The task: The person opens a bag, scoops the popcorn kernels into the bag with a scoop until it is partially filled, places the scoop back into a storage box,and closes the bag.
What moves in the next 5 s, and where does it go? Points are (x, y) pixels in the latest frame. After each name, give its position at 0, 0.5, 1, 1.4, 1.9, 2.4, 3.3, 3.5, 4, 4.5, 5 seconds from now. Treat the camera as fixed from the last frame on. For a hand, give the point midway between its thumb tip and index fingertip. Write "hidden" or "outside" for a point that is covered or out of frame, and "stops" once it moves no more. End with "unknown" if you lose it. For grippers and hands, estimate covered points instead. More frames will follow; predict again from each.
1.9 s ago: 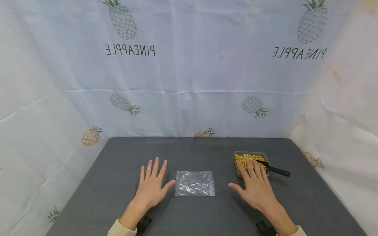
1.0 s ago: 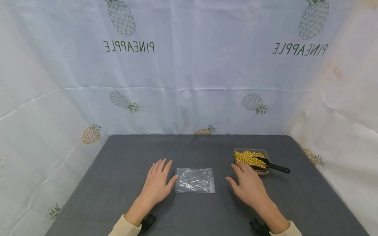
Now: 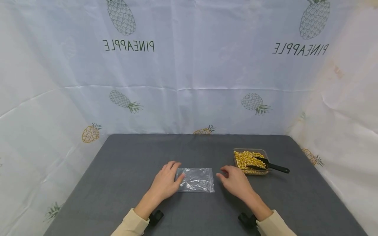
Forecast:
small clear zip bag: (195, 180) (195, 180) (196, 180) (195, 180) (195, 179) (196, 177) (199, 170) (199, 169) (204, 169) stops
left hand: (182, 171) (183, 173) (185, 176) (182, 177) (184, 177) (187, 179) (202, 174) (205, 174) (209, 173) (207, 170) (206, 168)
right hand: (219, 176) (215, 177) (213, 180) (211, 182) (211, 179) (209, 176) (209, 171) (208, 170) (207, 167) stops

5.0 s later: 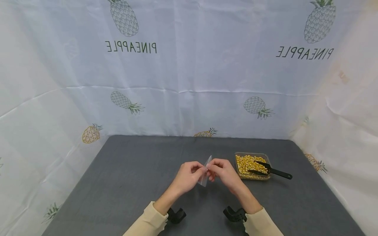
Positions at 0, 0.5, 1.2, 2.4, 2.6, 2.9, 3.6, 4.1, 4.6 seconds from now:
left hand: (207, 172) (206, 172) (206, 169) (205, 168) (205, 168) (204, 168) (200, 165) (197, 165) (195, 166)
right hand: (206, 170) (207, 170) (211, 167) (211, 166) (211, 166) (212, 166) (215, 165) (220, 165) (221, 166)

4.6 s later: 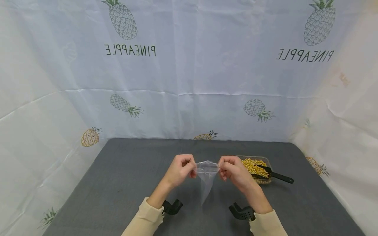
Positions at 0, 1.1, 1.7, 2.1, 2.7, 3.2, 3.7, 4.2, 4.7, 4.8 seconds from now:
small clear zip bag: (207, 180) (212, 175) (206, 176) (204, 175) stops
left hand: (194, 170) (205, 164) (214, 170) (214, 169) (213, 172) stops

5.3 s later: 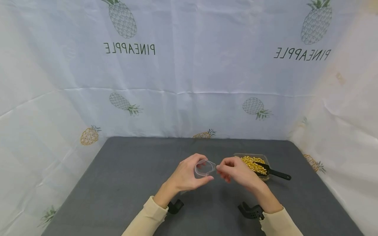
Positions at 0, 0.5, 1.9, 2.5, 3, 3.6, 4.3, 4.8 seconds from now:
right hand: (219, 173) (228, 174) (255, 172) (267, 169) (270, 173) (271, 175) (275, 172) (277, 171)

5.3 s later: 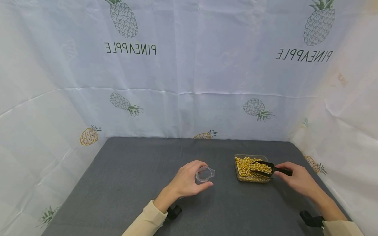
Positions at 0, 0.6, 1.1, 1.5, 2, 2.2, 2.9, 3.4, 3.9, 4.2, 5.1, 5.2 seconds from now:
black plastic scoop: (272, 169) (272, 168) (271, 168) (269, 168) (264, 166) (260, 166) (248, 164) (241, 164) (235, 166) (232, 168) (224, 171) (224, 171)
right hand: (277, 173) (276, 172) (276, 172) (273, 171) (267, 169) (265, 168) (252, 166) (245, 166) (239, 168) (235, 170) (228, 173) (227, 174)

